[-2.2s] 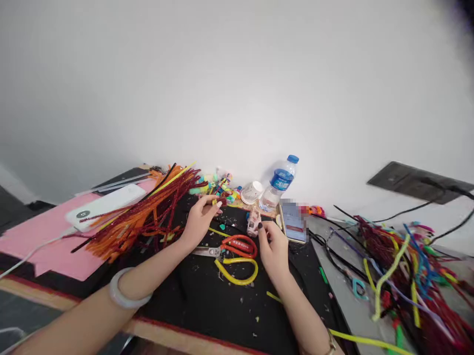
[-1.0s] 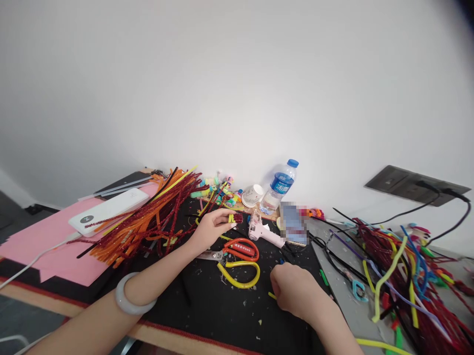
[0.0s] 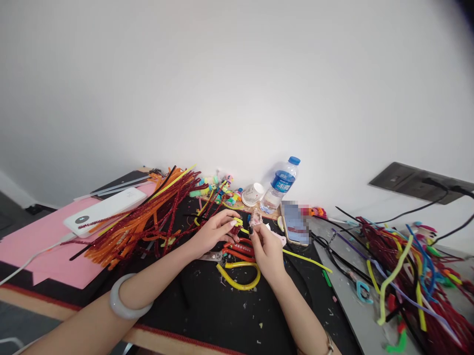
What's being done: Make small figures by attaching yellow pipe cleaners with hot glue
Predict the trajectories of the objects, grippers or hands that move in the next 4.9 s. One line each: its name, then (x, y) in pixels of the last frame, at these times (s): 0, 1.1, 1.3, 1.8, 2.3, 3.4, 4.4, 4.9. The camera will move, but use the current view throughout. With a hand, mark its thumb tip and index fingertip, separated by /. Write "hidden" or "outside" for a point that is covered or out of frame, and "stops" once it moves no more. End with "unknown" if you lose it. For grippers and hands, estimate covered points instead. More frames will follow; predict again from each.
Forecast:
pink hot glue gun: (267, 231) (259, 228) (259, 229) (258, 228) (256, 229) (255, 230) (260, 225) (265, 229)
small yellow and dark red pipe cleaner figure: (236, 225) (229, 205) (232, 211) (229, 208) (231, 211) (231, 212) (225, 205) (222, 204)
long yellow pipe cleaner: (290, 253) (294, 261) (294, 261) (294, 261) (294, 261) (294, 261) (294, 261) (282, 262)
left hand: (236, 222)/(240, 219) (229, 215)/(229, 200) (232, 218)/(229, 210) (225, 211)/(224, 208) (228, 213)/(228, 211) (226, 211)/(225, 212) (222, 207)/(219, 206) (220, 208)/(218, 203)
right hand: (253, 232)/(253, 239) (260, 233)/(256, 222) (265, 238)/(269, 221) (257, 233)/(256, 224) (253, 236)/(253, 232) (253, 237)/(254, 235) (266, 235)/(266, 219) (232, 266)/(240, 261)

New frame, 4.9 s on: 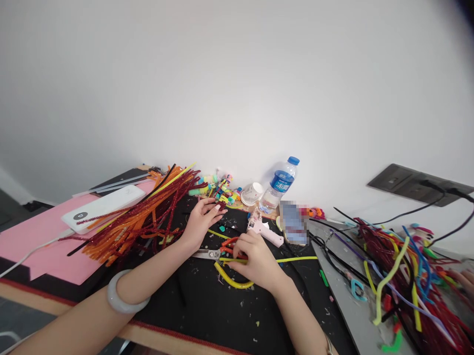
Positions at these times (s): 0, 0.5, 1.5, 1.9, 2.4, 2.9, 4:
small yellow and dark red pipe cleaner figure: (221, 203) (232, 209) (242, 224) stops
long yellow pipe cleaner: (279, 260) (284, 260) (286, 261) (286, 260) (284, 259) (283, 260) (287, 254)
left hand: (219, 206)/(217, 202) (229, 214)/(231, 204) (238, 229)/(242, 218) (240, 230)/(243, 221) (240, 231)/(239, 225) (240, 231)/(240, 226) (235, 225)/(238, 219)
right hand: (230, 265)/(238, 259) (249, 233)/(241, 244) (252, 232)/(252, 243) (252, 232)/(252, 243) (250, 234)/(250, 245) (249, 234)/(248, 245) (255, 233)/(253, 240)

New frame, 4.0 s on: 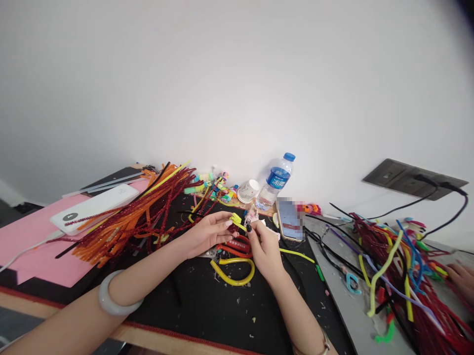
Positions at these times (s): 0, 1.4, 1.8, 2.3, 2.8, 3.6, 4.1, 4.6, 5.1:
long yellow pipe cleaner: (282, 250) (277, 249) (276, 250) (275, 251) (275, 252) (262, 239) (266, 242) (256, 234) (276, 253)
right hand: (251, 230)/(249, 237) (247, 233)/(245, 237) (245, 232)/(242, 242) (243, 233)/(241, 244) (243, 234)/(241, 245) (277, 218)/(289, 215) (277, 213)/(295, 211) (261, 219)/(257, 215) (247, 231)/(241, 234)

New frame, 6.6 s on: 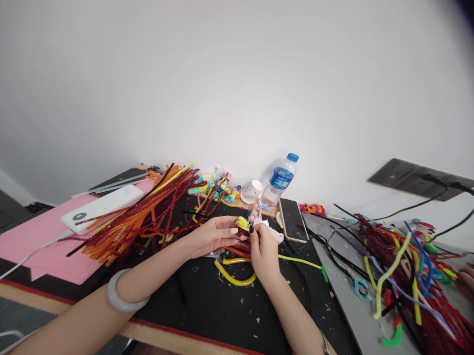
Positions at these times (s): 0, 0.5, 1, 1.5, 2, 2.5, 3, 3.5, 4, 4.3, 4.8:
small yellow and dark red pipe cleaner figure: (242, 227) (241, 228) (240, 232) (239, 233) (241, 225) (240, 224) (239, 222) (237, 220) stops
left hand: (238, 232)/(244, 222) (236, 228)/(241, 223) (234, 232)/(241, 227) (232, 233)/(241, 228) (235, 225)/(239, 221) (233, 220)/(240, 219) (238, 227)/(240, 218) (237, 227)/(231, 219) (236, 224)/(228, 222) (235, 222)/(227, 220) (236, 221)/(229, 216)

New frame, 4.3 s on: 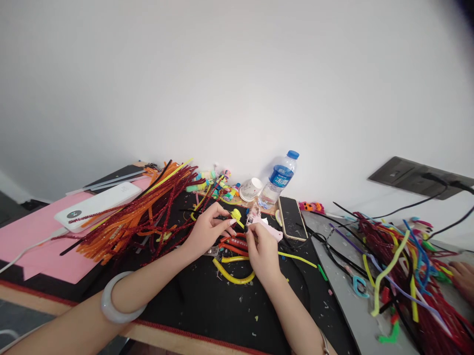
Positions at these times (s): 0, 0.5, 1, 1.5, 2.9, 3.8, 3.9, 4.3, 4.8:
small yellow and dark red pipe cleaner figure: (235, 216) (236, 215) (233, 214) (223, 204) (222, 205) (228, 211) stops
long yellow pipe cleaner: (281, 253) (281, 253) (280, 253) (273, 256) (190, 156) (199, 162) (205, 162) (173, 157) (163, 167)
left hand: (234, 220)/(226, 218) (234, 219)/(228, 214) (232, 219)/(227, 215) (222, 209)/(220, 210) (219, 206)/(216, 205) (226, 213)/(224, 211) stops
right hand: (250, 231)/(247, 237) (250, 232)/(246, 237) (249, 232)/(245, 237) (241, 239)/(233, 225) (263, 225)/(263, 214) (252, 232)/(249, 230) stops

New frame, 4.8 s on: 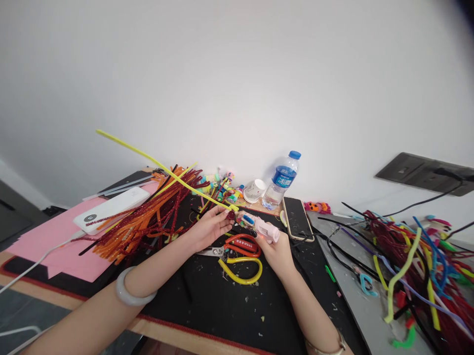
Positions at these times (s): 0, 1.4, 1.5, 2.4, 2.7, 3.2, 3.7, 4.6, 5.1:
small yellow and dark red pipe cleaner figure: (233, 211) (229, 208) (230, 208) (235, 211) (237, 214) (237, 214) (238, 217) (244, 228) (245, 227)
long yellow pipe cleaner: (169, 172) (165, 171) (162, 176) (291, 267) (288, 279) (289, 279) (288, 278) (293, 283) (286, 288)
left hand: (229, 213)/(226, 212) (225, 209)/(223, 207) (226, 209)/(224, 208) (233, 217)/(229, 213) (235, 220)/(231, 216) (236, 217)/(230, 213) (234, 218)/(234, 214) (239, 225)/(239, 222) (240, 224)/(239, 222)
right hand: (256, 233)/(255, 233) (265, 234)/(265, 220) (267, 237)/(266, 220) (257, 240)/(262, 251) (254, 241)/(261, 254) (258, 234)/(262, 251) (260, 231)/(261, 247) (252, 236)/(251, 245) (254, 236)/(253, 245)

